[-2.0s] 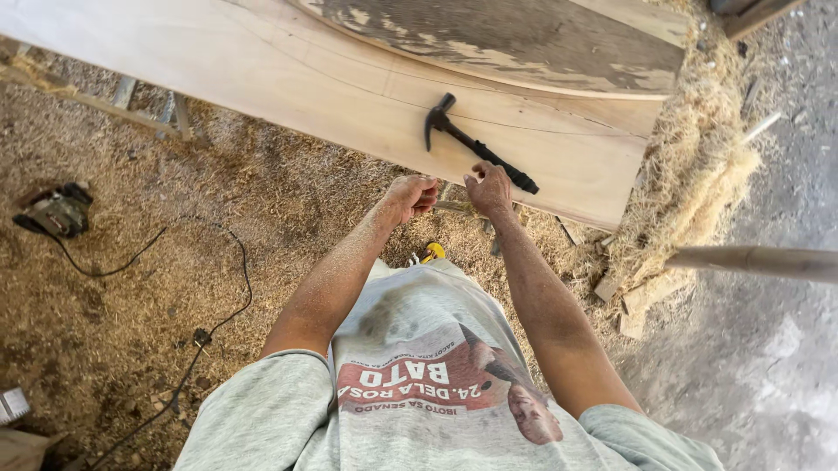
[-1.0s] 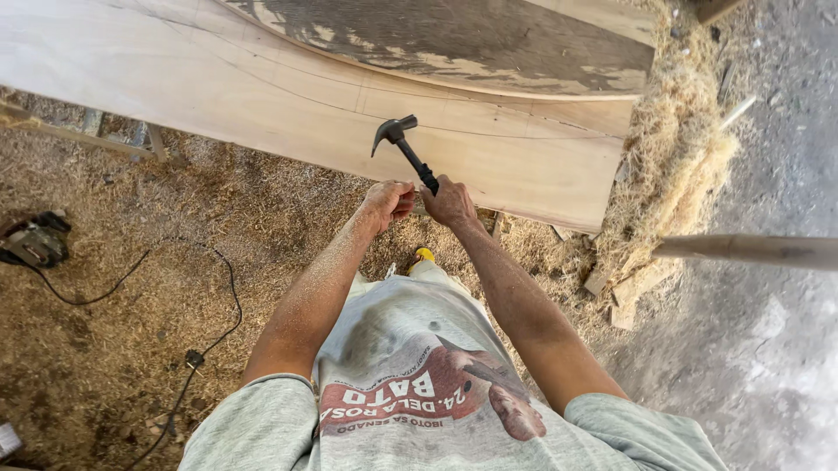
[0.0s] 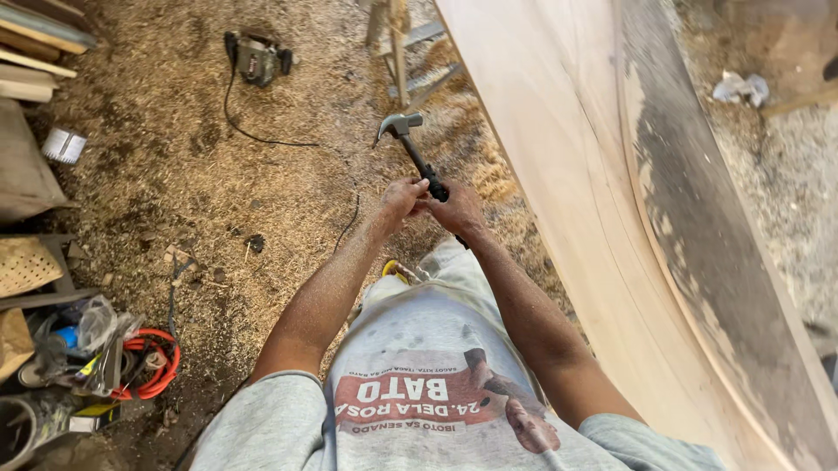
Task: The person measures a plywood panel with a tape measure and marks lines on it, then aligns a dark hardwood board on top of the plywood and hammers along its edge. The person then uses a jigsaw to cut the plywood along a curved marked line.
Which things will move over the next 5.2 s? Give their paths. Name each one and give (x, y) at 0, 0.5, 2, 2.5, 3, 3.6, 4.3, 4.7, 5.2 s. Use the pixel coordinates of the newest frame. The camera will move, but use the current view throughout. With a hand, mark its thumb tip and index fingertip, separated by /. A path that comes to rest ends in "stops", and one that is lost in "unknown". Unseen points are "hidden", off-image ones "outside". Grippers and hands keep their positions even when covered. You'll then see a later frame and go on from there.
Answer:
black claw hammer: (418, 160) (365, 84) (196, 38) (203, 42) (213, 38) (217, 51) (217, 51) (217, 51) hidden
gray and black corded plunge router: (258, 59) (258, 59) (258, 59) (258, 59) (261, 65) (255, 53) outside (272, 29) (370, 220)
left hand: (426, 181)/(429, 187) (382, 109)/(388, 116) (189, 16)/(200, 24) (187, 17)/(196, 24) (203, 25)/(202, 30) (207, 29)/(203, 39) outside (244, 5)/(255, 32) (341, 188)/(363, 198)
right hand: (426, 199)/(437, 197) (382, 112)/(393, 116) (181, 19)/(173, 21) outside/(188, 5) (228, 48)/(218, 41) (237, 28)/(242, 17) outside (250, 24)/(264, 7) (326, 230)/(348, 235)

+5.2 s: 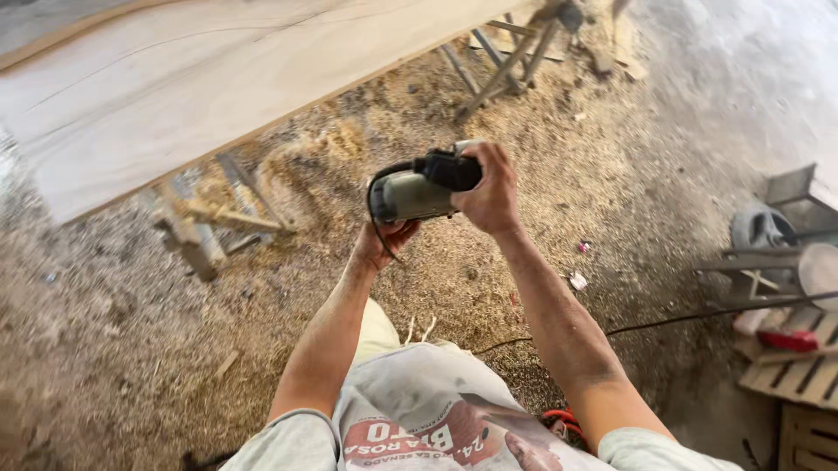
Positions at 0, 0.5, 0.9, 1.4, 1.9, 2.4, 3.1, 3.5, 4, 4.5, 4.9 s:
gray and black corded plunge router: (423, 190) (523, 77) (560, 39) (583, 4) outside outside outside outside outside outside outside
left hand: (401, 215)/(404, 199) (497, 80)/(509, 75) (534, 48)/(530, 10) outside outside outside outside outside outside outside outside
right hand: (457, 189)/(464, 157) (571, 68)/(594, 34) (608, 25)/(626, 7) outside outside outside outside outside outside outside outside

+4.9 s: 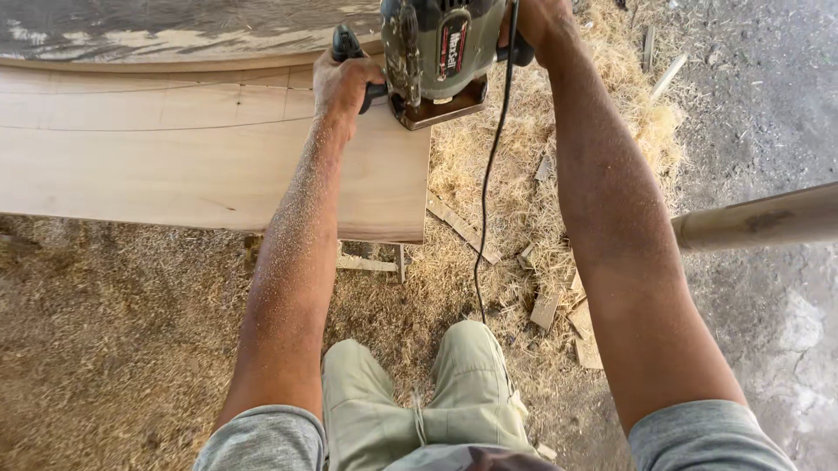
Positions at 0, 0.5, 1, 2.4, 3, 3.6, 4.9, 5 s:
gray and black corded plunge router: (441, 50) (444, 47) (447, 56) (454, 125) (461, 126) (461, 120) (463, 110) (462, 109)
left hand: (377, 73)/(365, 66) (384, 60)/(375, 57) (389, 89)/(372, 86) (401, 134)/(384, 132) (404, 131)/(388, 130) (405, 129)/(388, 128) (405, 114)/(390, 114) (404, 112)/(390, 115)
right hand: outside/(504, 28) (505, 8)/(505, 23) (502, 31)/(500, 28) (504, 76)/(509, 69) (503, 79)/(516, 86) (507, 77)/(515, 83) (514, 72)/(519, 75) (511, 67)/(516, 69)

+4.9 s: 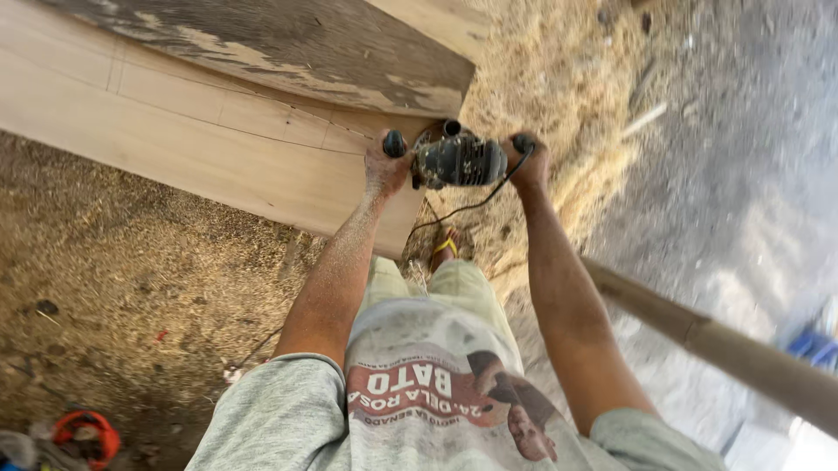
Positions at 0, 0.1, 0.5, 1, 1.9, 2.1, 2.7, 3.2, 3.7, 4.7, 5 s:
gray and black corded plunge router: (457, 160) (457, 157) (455, 155) (459, 153) (458, 152) (460, 152) (458, 151) (447, 148) (437, 147) (420, 145) (416, 144)
left hand: (413, 149)/(402, 145) (413, 144)/(401, 144) (412, 142)/(399, 136) (410, 147)/(400, 140) (412, 147)/(398, 140) (411, 148)/(401, 143) (412, 145)/(400, 140) (405, 141)/(390, 135) (395, 141)/(381, 134) (376, 138)/(364, 130) (368, 131)/(359, 125)
right hand: (504, 141)/(508, 143) (504, 137)/(507, 138) (502, 136)/(510, 132) (500, 136)/(516, 134) (502, 130)/(517, 130) (501, 131)/(516, 130) (503, 133)/(516, 139) (494, 132)/(506, 135) (483, 132)/(496, 135) (470, 132)/(482, 136) (463, 133)/(475, 138)

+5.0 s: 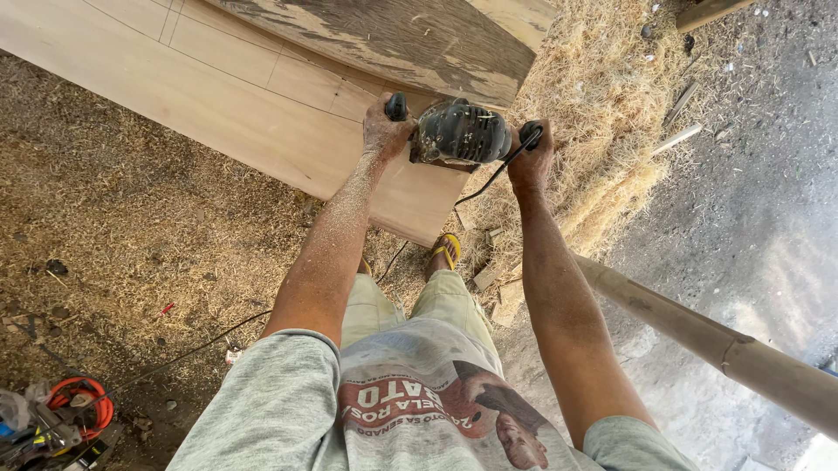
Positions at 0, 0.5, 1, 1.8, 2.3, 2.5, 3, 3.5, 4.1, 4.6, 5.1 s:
gray and black corded plunge router: (460, 132) (437, 127) (433, 128) (432, 129) (447, 133) (457, 134) (484, 140) (486, 140) (478, 138) (473, 137) (461, 136)
left hand: (413, 115)/(404, 107) (398, 111)/(382, 105) (390, 114)/(376, 107) (390, 115)/(376, 109) (406, 117)/(392, 111) (411, 120)/(399, 116) (440, 128)/(426, 119) (443, 123)/(429, 114) (439, 122)/(423, 112) (431, 121)/(416, 110) (420, 120)/(407, 109)
right hand: (510, 125)/(521, 131) (488, 121)/(500, 126) (484, 123)/(497, 128) (482, 123)/(497, 124) (498, 122)/(511, 125) (508, 125)/(520, 129) (533, 134)/(547, 137) (535, 136)/(548, 139) (529, 138)/(541, 141) (522, 138)/(535, 143) (512, 138)/(524, 142)

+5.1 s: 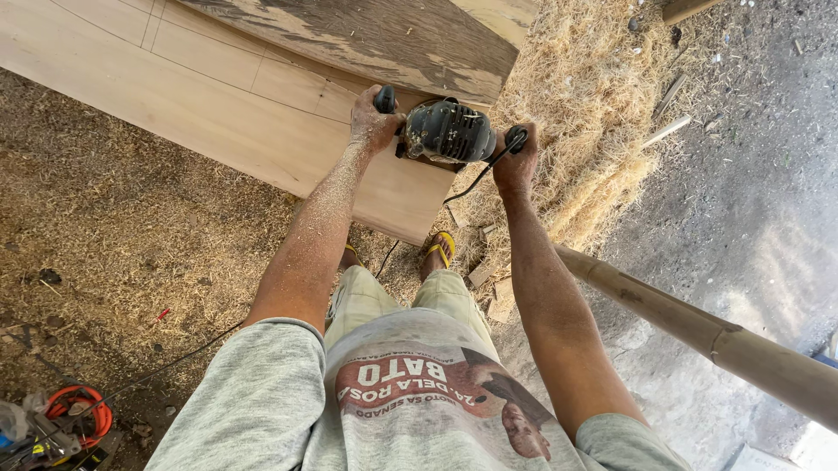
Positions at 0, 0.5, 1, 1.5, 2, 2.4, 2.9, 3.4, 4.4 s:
gray and black corded plunge router: (446, 132) (434, 130) (423, 129) (418, 126) (414, 125) (411, 125) (405, 124) (399, 123) (393, 122)
left hand: (406, 117)/(392, 106) (392, 113)/(379, 104) (383, 110)/(369, 102) (380, 109)/(364, 98) (375, 107)/(359, 99) (369, 107)/(356, 99) (364, 107)/(350, 98) (360, 105)/(346, 96) (356, 103)/(339, 94)
right hand: (497, 133)/(509, 137) (484, 130)/(495, 134) (475, 131)/(488, 136) (470, 127)/(483, 132) (467, 126)/(477, 132) (463, 127)/(476, 132) (458, 127)/(470, 130) (453, 125)/(466, 130) (444, 126)/(459, 133)

